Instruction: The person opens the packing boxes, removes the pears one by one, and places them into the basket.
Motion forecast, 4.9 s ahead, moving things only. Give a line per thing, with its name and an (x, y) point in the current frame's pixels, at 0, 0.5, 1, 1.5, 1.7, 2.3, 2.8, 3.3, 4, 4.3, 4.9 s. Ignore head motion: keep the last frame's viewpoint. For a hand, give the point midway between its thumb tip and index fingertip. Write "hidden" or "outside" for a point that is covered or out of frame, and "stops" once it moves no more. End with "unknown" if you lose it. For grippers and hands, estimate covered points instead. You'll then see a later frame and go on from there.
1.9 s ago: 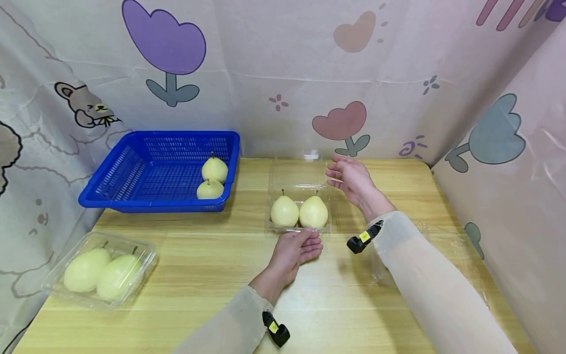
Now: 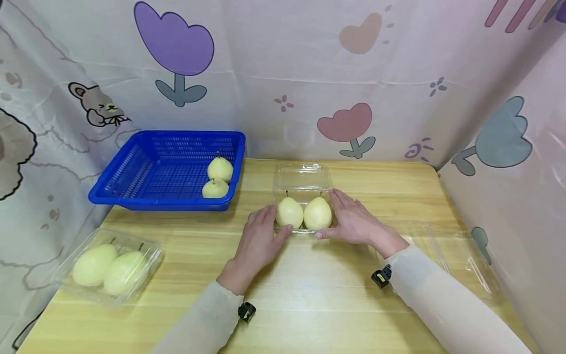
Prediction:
pale yellow pear: (289, 212) (290, 212) (290, 212) (292, 212) (292, 209) (292, 208) (290, 209) (290, 209) (291, 203) (278, 195) (194, 159)
left hand: (277, 216) (285, 205) (287, 217) (289, 211) (288, 210) (288, 210) (287, 210) (287, 213) (285, 209) (271, 201) (189, 165)

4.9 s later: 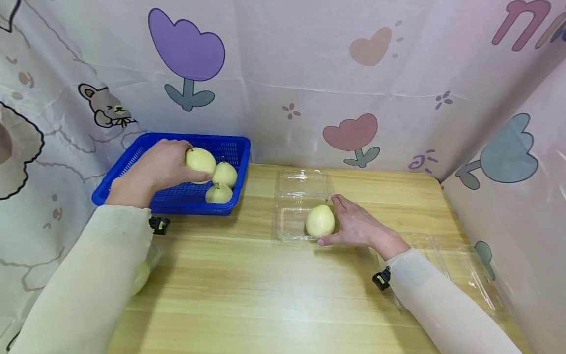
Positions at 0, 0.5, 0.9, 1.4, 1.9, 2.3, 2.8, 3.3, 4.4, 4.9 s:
pale yellow pear: (200, 164) (193, 183) (193, 189) stops
left hand: (194, 169) (185, 181) (186, 187) (184, 190) (175, 178) (201, 161) (274, 189) (311, 210) (315, 216) (316, 221)

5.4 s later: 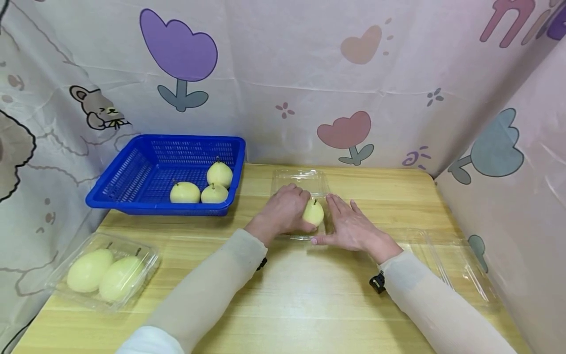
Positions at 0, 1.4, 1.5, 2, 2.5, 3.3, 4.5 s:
clear plastic clamshell box: (300, 187) (300, 187) (300, 187) (300, 187) (300, 187) (311, 197) (322, 200)
pale yellow pear: (310, 212) (188, 160) (188, 164) (194, 171) (194, 175) stops
left hand: (306, 217) (177, 161) (179, 165) (187, 177) (187, 182) (185, 178) (183, 159)

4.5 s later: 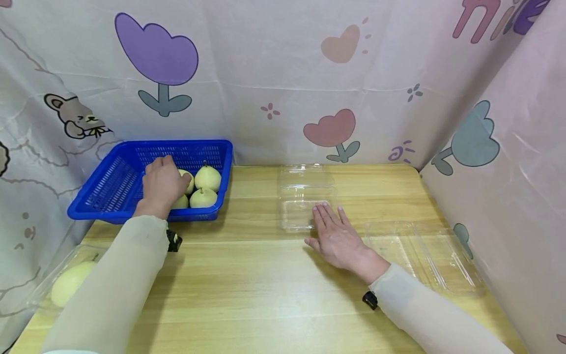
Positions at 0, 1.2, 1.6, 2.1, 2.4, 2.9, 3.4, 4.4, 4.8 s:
clear plastic clamshell box: (306, 198) (329, 196) (330, 196) (348, 195) (363, 195) (383, 194) (390, 195) stops
left hand: (168, 165) (222, 199) unknown
right hand: (304, 225) (306, 226) (295, 227) (316, 225) (331, 221) (352, 212) (359, 209) (350, 209) unknown

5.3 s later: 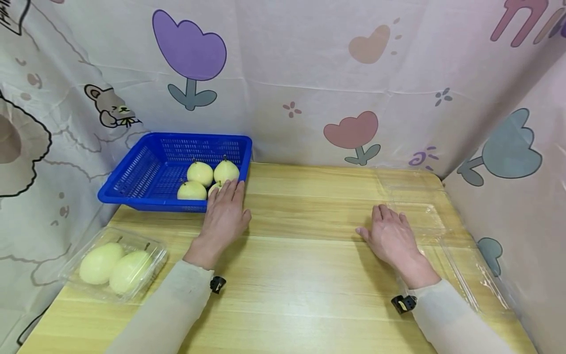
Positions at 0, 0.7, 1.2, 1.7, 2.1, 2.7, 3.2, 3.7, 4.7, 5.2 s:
clear plastic box of two pears: (116, 265) (116, 265) (116, 265) (119, 263) (151, 259) (201, 254) (261, 247) (295, 234) (304, 223) (303, 222)
left hand: (238, 196) (188, 203) (119, 230) (119, 235) (135, 233) (176, 233) (226, 234) (257, 226) (264, 222) (265, 239)
right hand: (365, 217) (333, 224) (311, 239) (310, 241) (310, 241) (302, 241) (300, 237) (321, 220) (330, 211) (325, 215)

